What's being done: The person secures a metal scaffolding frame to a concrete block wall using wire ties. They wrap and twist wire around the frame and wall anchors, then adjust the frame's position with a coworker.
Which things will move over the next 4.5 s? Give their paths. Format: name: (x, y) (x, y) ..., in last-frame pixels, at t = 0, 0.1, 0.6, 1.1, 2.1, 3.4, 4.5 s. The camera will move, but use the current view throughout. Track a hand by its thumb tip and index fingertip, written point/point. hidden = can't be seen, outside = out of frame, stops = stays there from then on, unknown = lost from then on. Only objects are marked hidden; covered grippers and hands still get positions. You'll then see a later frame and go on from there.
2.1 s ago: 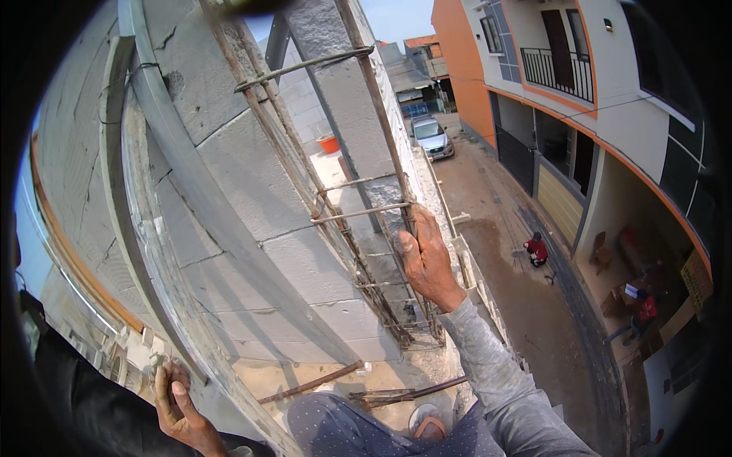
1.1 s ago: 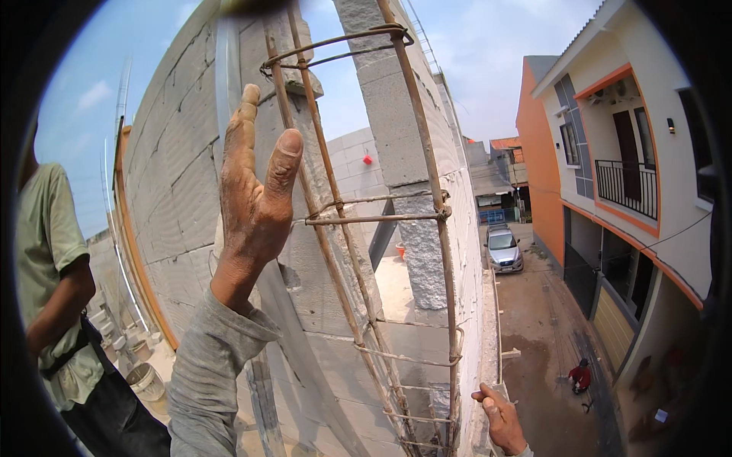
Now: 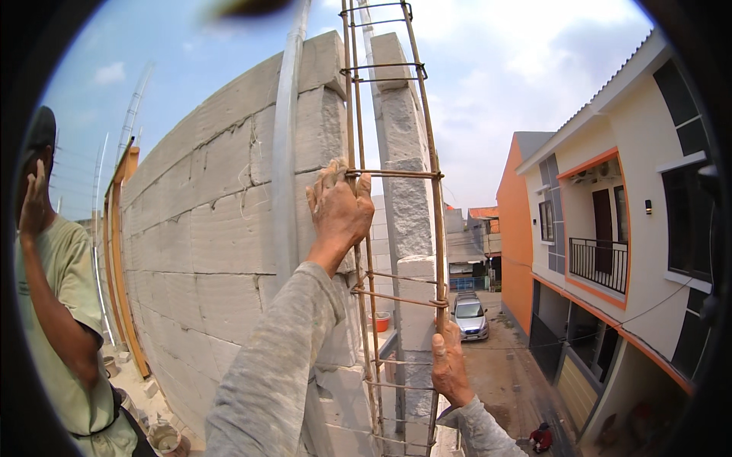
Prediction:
left hand: (365, 176)/(339, 165) (366, 178)/(338, 165) (363, 182)/(338, 161) (355, 189)/(342, 163) (348, 184)/(340, 148) (168, 436)/(163, 441) (178, 446)/outside
right hand: (436, 338)/(444, 307) (435, 338)/(441, 308) (434, 329)/(434, 306) (432, 328)/(436, 304) (421, 343)/(443, 313) (452, 419)/(451, 413) outside

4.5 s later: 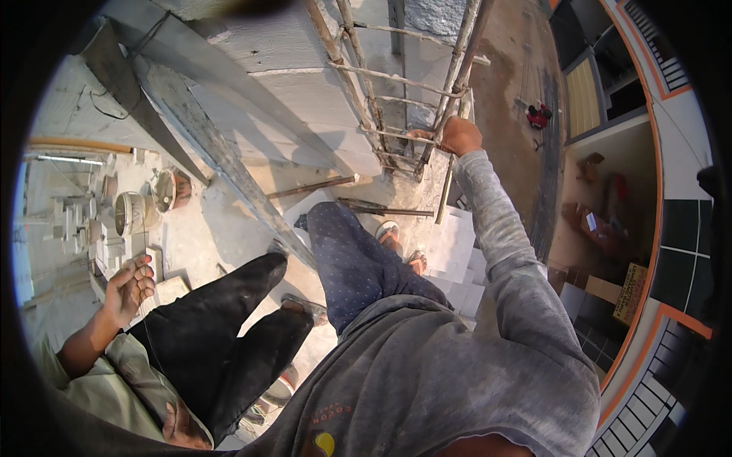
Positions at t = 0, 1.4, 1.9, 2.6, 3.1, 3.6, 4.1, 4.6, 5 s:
thin steel tie wire: hidden (167, 383) (308, 332) (458, 255) (458, 294) (522, 271) (545, 281) (569, 275) (556, 271)
left hand: (126, 263)/(147, 256) (129, 390)/(133, 364) (130, 390)/(127, 365) unknown
right hand: (445, 136)/(449, 135) (166, 342)/(130, 344) (247, 378)/(246, 368) (497, 267)/(487, 270) (499, 303)/(492, 303) (553, 288)/(553, 281) (577, 306)/(578, 296) (596, 298)/(599, 286) (610, 315)/(602, 313)

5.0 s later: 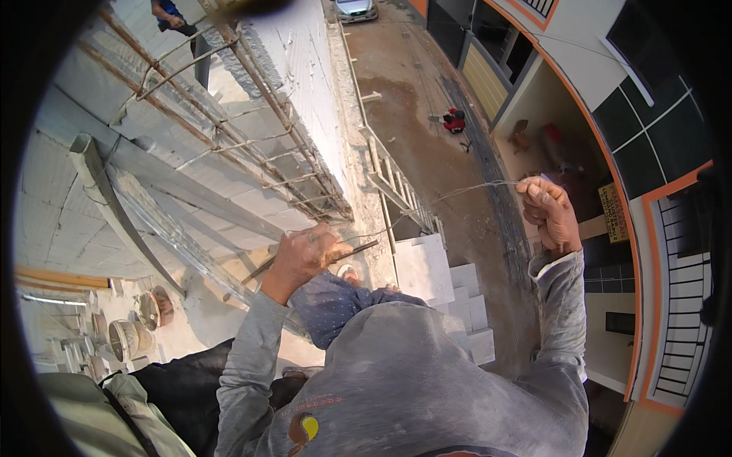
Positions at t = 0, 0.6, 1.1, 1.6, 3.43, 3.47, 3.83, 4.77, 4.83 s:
thin steel tie wire: (440, 199) (404, 227) (381, 212) hidden (360, 203) (358, 202) (347, 171) (373, 153) (377, 153)
left hand: (333, 246)/(330, 236) (317, 238)/(312, 226) (290, 223)/(291, 217) (338, 200)/(337, 189) (338, 187)/(317, 188) (337, 185)/(317, 188) (314, 178)/(307, 182) (330, 188)/(311, 185) (320, 202)/(316, 189)
right hand: (528, 201)/(520, 206) (485, 240)/(491, 241) (479, 238)/(487, 245) (421, 175)/(405, 144) (376, 215)/(372, 212) (375, 213)/(370, 210) (364, 178)/(359, 172) (324, 170)/(325, 164) (324, 170)/(325, 164)

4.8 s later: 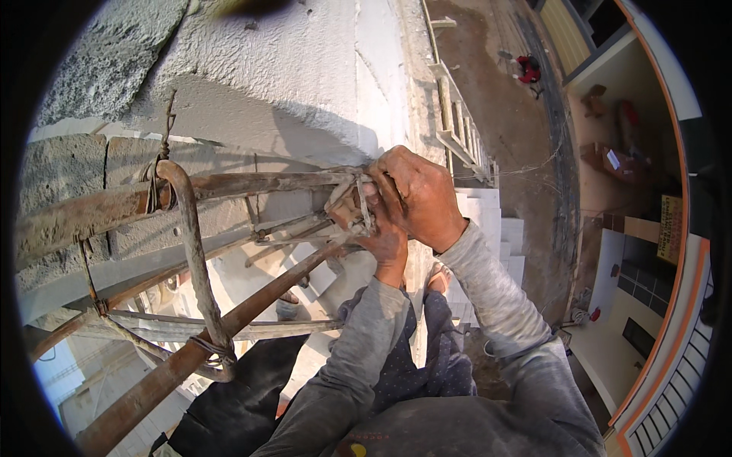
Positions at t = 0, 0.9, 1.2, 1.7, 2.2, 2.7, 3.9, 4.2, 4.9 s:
thin steel tie wire: (486, 173) (456, 247) (454, 233) (464, 232) (481, 171) (487, 197) (464, 247) (459, 257) (468, 242)
left hand: (366, 200)/(361, 182) (379, 214)/(358, 183) (367, 190)/(364, 180) (362, 181)/(358, 180) (368, 186)/(364, 183) (369, 186)/(364, 189) (385, 196)/(379, 188) (387, 201)/(380, 190) (383, 203)/(378, 191)
right hand: (375, 184)/(378, 172) (371, 196)/(369, 188) (384, 187)/(379, 178) (386, 185)/(378, 175) (386, 158)/(382, 160) (388, 160)/(388, 163) (395, 173)/(392, 171) (386, 178)/(384, 175) (398, 209)/(390, 203)

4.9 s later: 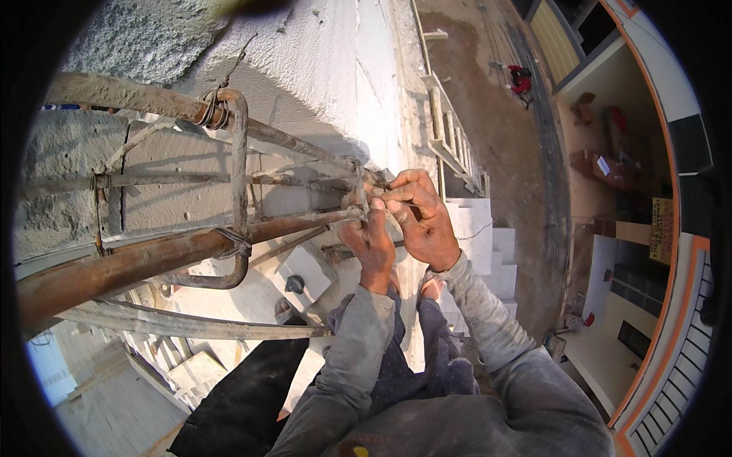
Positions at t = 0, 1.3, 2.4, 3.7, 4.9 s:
left hand: (378, 203)/(374, 192) (382, 187)/(369, 184) (386, 197)/(364, 191) (368, 214)/(364, 188) (396, 200)/(366, 171)
right hand: (393, 207)/(385, 202) (378, 172)/(370, 157) (369, 195)/(365, 169) (382, 180)/(384, 184) (395, 172)/(401, 175)

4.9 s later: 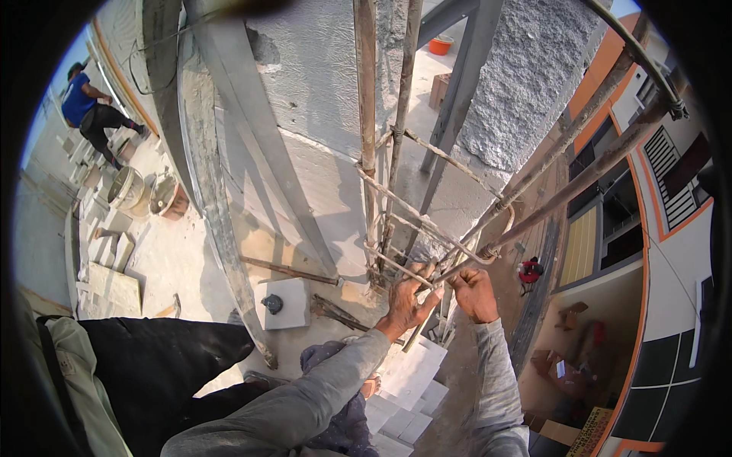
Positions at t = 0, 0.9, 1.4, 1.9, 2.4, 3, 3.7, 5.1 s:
metal pincer pliers: (336, 313) (331, 309) (329, 313) (433, 346) (449, 310) (452, 301) (468, 328) hidden
left hand: (440, 292)/(432, 263) (417, 301)/(406, 253) (413, 309)/(401, 262) (401, 305)/(400, 269) (407, 305)/(408, 287) (412, 306)/(413, 295) (475, 288)/(481, 298) (478, 287)/(474, 306)
right hand: (446, 275)/(447, 280) (343, 325)/(345, 319) (338, 329)/(337, 324) (425, 363)/(434, 335) (441, 326)/(451, 295) (449, 322)/(459, 293) (462, 338)/(478, 310) (458, 324)/(473, 316)

